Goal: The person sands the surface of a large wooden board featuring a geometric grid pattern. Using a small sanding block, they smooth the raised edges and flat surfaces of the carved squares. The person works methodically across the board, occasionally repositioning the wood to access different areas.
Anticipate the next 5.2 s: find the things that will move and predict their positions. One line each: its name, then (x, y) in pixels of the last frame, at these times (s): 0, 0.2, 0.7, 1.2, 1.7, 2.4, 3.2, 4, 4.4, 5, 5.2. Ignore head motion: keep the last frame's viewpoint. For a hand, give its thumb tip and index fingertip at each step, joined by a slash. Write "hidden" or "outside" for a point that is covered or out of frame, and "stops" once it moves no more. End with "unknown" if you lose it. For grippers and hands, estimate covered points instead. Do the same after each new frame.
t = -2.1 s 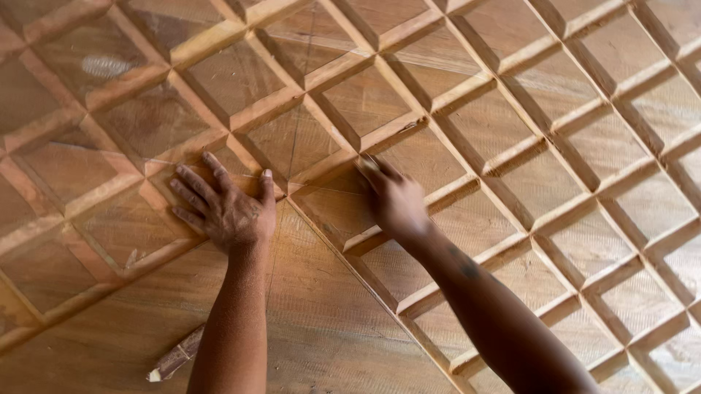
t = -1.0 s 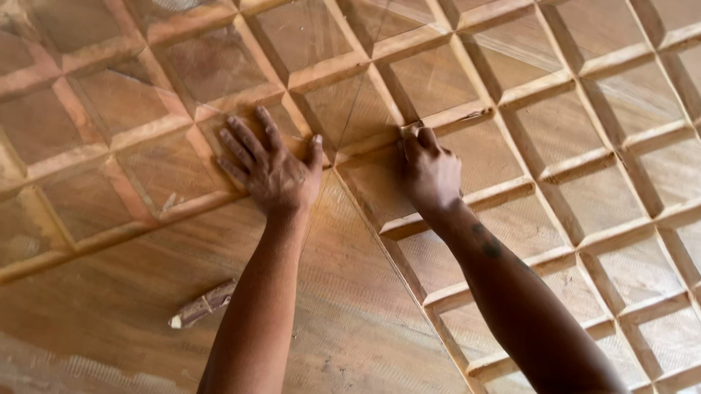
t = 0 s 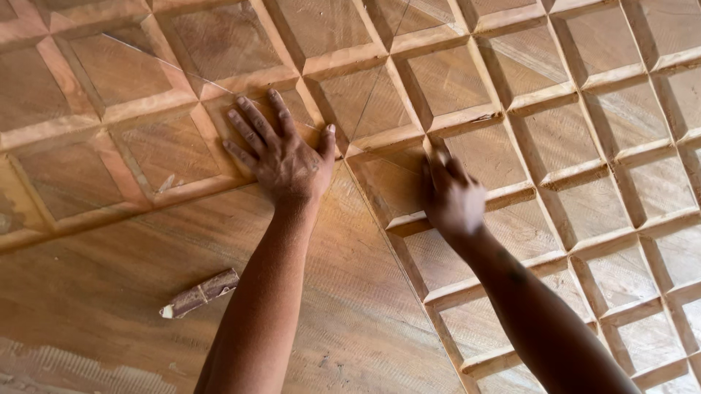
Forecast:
folded sandpaper sanding block, maroon and tan: (439, 153) (437, 153) (452, 191) (462, 165) (449, 166) (433, 121) (479, 165) (441, 155) (444, 162) (445, 158) (455, 182)
right hand: (428, 161)/(434, 143) (424, 166)/(426, 153) (448, 193)/(447, 187) (461, 167)/(475, 181) (445, 170)/(462, 188) (431, 129)/(448, 146) (504, 178)/(508, 154) (444, 154)/(460, 174) (450, 166)/(469, 194) (442, 157)/(461, 181) (457, 177)/(478, 201)

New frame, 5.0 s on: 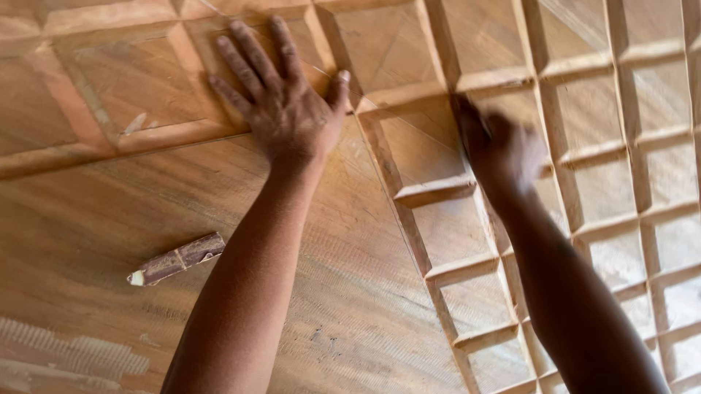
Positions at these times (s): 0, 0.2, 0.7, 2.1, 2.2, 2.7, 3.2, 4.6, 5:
folded sandpaper sanding block, maroon and tan: (468, 120) (475, 148) (481, 153) (451, 74) (465, 107) (454, 60) (441, 28) (436, 25) (447, 19)
left hand: (347, 71)/(268, 21) (345, 64)/(264, 13) (346, 72)/(266, 16) (347, 71)/(266, 14) (345, 69)/(264, 13) (344, 65)/(265, 10) (342, 70)/(267, 16) (335, 62)/(258, 9) (344, 62)/(268, 10)
right hand: (466, 118)/(481, 148) (479, 143)/(497, 172) (475, 138)/(492, 161) (456, 70)/(468, 101) (464, 94)/(478, 128) (451, 43)/(473, 86) (441, 15)/(462, 48) (445, 24)/(468, 64) (450, 20)/(467, 56)

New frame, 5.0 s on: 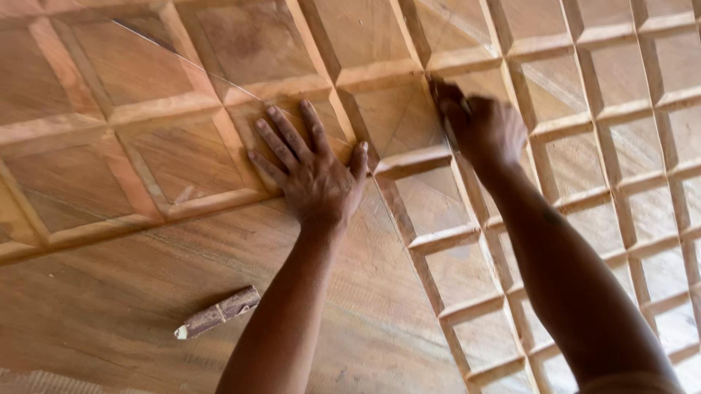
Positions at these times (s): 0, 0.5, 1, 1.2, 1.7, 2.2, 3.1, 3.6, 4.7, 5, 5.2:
folded sandpaper sanding block, maroon and tan: (446, 98) (459, 147) (461, 149) (441, 26) (474, 123) (439, 88) (444, 113) (443, 134) (443, 147) (425, 87) (434, 122)
right hand: (449, 101)/(465, 127) (453, 135)/(471, 168) (455, 134)/(474, 169) (439, 21)/(454, 56) (479, 135)/(487, 115) (431, 96)/(432, 99) (434, 111)/(434, 115) (433, 123)/(434, 126) (431, 141)/(433, 139) (416, 97)/(420, 105) (423, 116)/(426, 121)

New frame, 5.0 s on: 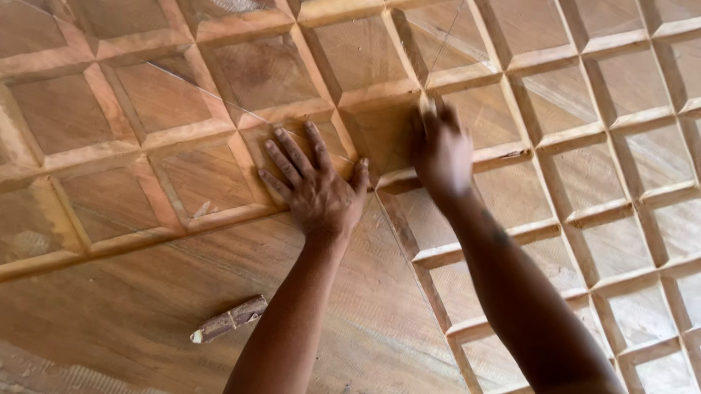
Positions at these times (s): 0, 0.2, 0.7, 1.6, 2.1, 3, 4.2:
folded sandpaper sanding block, maroon and tan: (428, 109) (436, 143) (429, 103) (443, 148) (453, 175) (440, 119) (550, 370)
right hand: (419, 119)/(423, 127) (425, 137)/(429, 142) (419, 112)/(422, 117) (433, 157)/(433, 152) (445, 175)/(447, 170) (427, 119)/(429, 127) (556, 347)/(550, 372)

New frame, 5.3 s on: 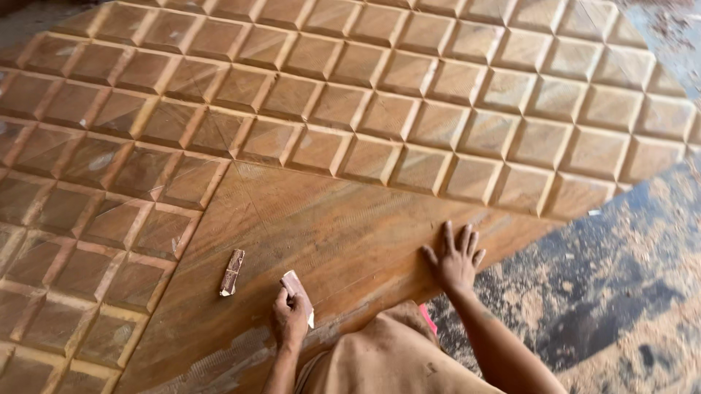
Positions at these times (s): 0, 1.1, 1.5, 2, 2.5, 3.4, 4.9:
folded sandpaper sanding block, maroon and tan: (297, 295) (279, 269) (283, 212) (287, 147) (304, 137) (303, 134) (304, 142)
left hand: (298, 295)/(295, 293) (277, 263)/(277, 254) (286, 216)/(284, 207) (289, 154)/(287, 152) (301, 144)/(303, 145) (304, 139)/(304, 136) (304, 161)/(297, 145)
right hand: (424, 248)/(450, 221) (440, 261)/(476, 254) (424, 159)/(465, 174) stops

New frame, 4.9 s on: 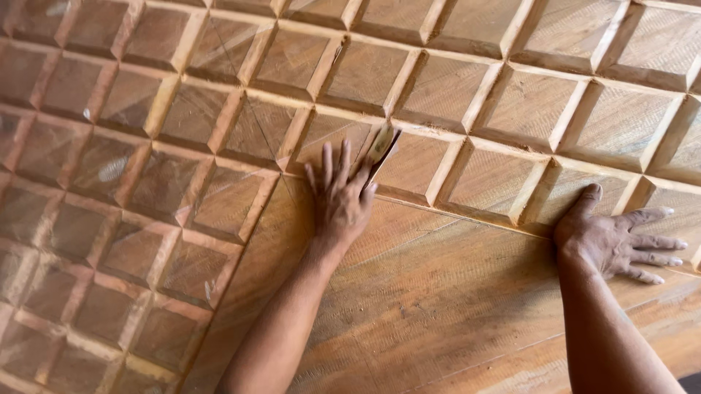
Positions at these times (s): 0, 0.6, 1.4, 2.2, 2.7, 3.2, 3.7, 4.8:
folded sandpaper sanding block, maroon and tan: (381, 149) (383, 137) (408, 93) (408, 102) (383, 148) (380, 144) (400, 103) (399, 121)
left hand: (381, 181)/(370, 152) (379, 163)/(378, 145) (394, 129)/(393, 108) (394, 130)/(392, 106) (372, 169)/(377, 147) (373, 167)/(374, 146) (385, 136)/(387, 116) (389, 141)/(391, 118)
right hand: (594, 178)/(675, 212) (592, 176)/(673, 207) (590, 177)/(671, 207) (581, 175)/(645, 177) (578, 168)/(651, 171) (578, 169)/(648, 170) (575, 169)/(645, 170) (573, 175)/(642, 178)

